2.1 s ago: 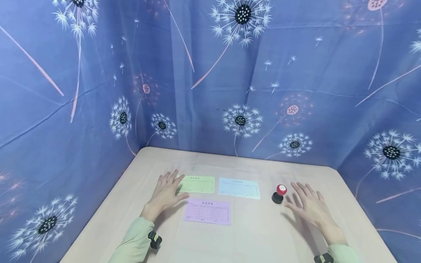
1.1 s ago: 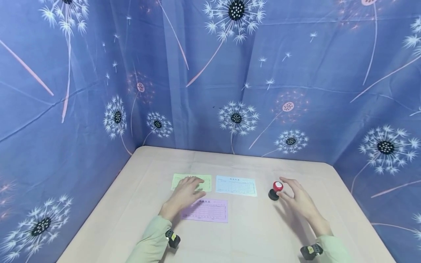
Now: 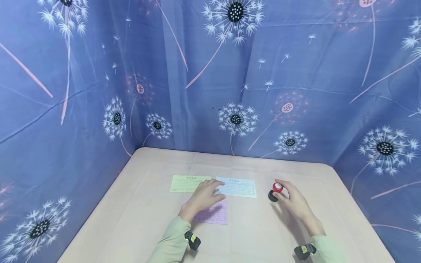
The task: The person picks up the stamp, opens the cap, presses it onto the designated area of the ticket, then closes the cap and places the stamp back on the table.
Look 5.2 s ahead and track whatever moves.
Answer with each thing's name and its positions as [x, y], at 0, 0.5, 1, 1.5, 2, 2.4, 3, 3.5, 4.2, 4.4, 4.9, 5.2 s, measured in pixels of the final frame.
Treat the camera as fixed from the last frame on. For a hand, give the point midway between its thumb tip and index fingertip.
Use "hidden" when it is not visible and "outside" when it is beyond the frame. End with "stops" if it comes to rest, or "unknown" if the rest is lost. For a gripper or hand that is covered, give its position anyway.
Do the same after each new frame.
red and black stamp: [276, 191] [276, 190] [276, 190] [271, 190] [267, 191] [262, 191] [256, 192] [253, 190] stops
black round stamp cap: [272, 199] [273, 198] [272, 198] [267, 197] [261, 197] [255, 197] [249, 198] [245, 196] stops
left hand: [227, 190] [237, 193] [241, 194] [247, 195] [251, 194] stops
right hand: [277, 187] [277, 186] [277, 186] [274, 187] [271, 187] [266, 188] [261, 189] [257, 188] [255, 186] stops

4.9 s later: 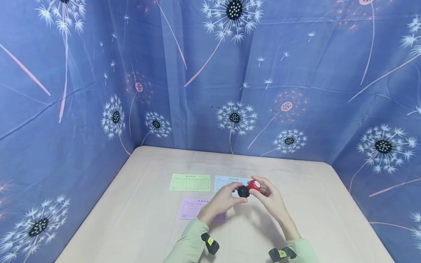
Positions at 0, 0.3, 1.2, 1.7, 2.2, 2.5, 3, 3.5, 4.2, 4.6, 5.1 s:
red and black stamp: [251, 187] [252, 186] [259, 186] [260, 188] [264, 189] [269, 189] [278, 191] [281, 192] [268, 191] [265, 192] [258, 191]
black round stamp cap: [242, 193] [243, 192] [240, 211] [240, 211] [240, 210] [247, 207] [262, 202] [267, 203] stops
left hand: [248, 192] [250, 192] [251, 198] [247, 203] [246, 213] [253, 209] [269, 204] [270, 202] [249, 197] [233, 197] [208, 197]
right hand: [254, 184] [255, 183] [264, 182] [266, 184] [270, 185] [275, 185] [284, 186] [287, 187] [274, 187] [271, 187] [263, 186]

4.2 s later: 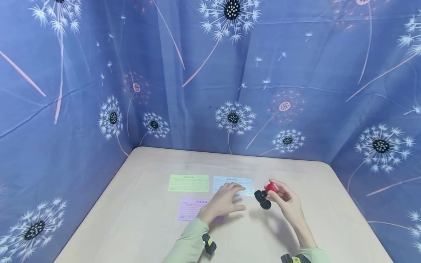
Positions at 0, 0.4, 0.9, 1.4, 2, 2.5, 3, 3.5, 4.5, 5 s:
red and black stamp: [266, 191] [264, 192] [257, 191] [253, 190] [247, 189] [240, 191] [232, 193] [225, 197] [218, 204] [216, 205]
left hand: [247, 198] [231, 197] [206, 198] [191, 203] [188, 206] stops
right hand: [272, 187] [270, 188] [262, 186] [257, 185] [250, 185] [242, 186] [235, 189] [227, 193] [218, 200] [216, 201]

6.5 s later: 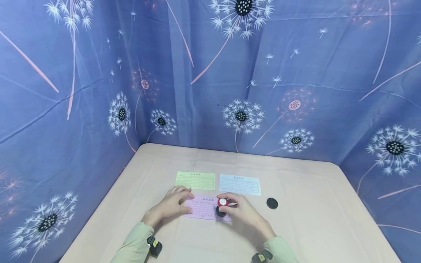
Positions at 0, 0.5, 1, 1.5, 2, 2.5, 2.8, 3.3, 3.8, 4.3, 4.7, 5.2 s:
red and black stamp: [222, 206] [221, 206] [222, 207] [222, 206] [222, 207] [222, 206] [223, 202] [227, 198] stops
left hand: [195, 204] [195, 204] [195, 205] [195, 205] [195, 205] [196, 205] [195, 204] [194, 199] [191, 196] [189, 191] [188, 187] [184, 183]
right hand: [220, 203] [220, 204] [219, 205] [220, 204] [220, 205] [220, 204] [222, 197] [227, 193] stops

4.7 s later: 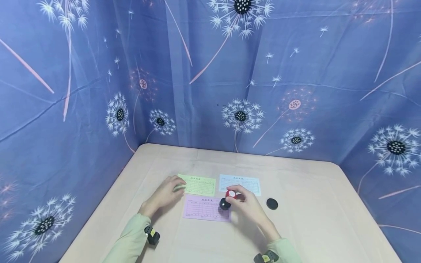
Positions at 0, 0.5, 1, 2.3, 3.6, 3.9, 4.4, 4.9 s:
red and black stamp: [228, 198] [229, 198] [229, 198] [220, 189] [214, 186] [212, 185] stops
left hand: [187, 188] [183, 184] stops
right hand: [229, 194] [229, 194] [230, 194] [220, 185] [214, 181] [212, 181] [210, 179] [208, 180]

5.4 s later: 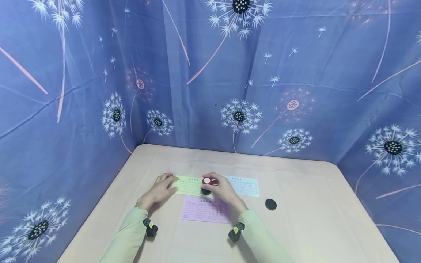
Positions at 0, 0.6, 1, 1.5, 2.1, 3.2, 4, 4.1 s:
red and black stamp: [207, 185] [206, 186] [207, 185] [206, 185] [207, 185] [208, 185] [218, 183] [219, 182]
right hand: [205, 181] [205, 183] [205, 183] [204, 183] [205, 183] [208, 180] [217, 178] [219, 178]

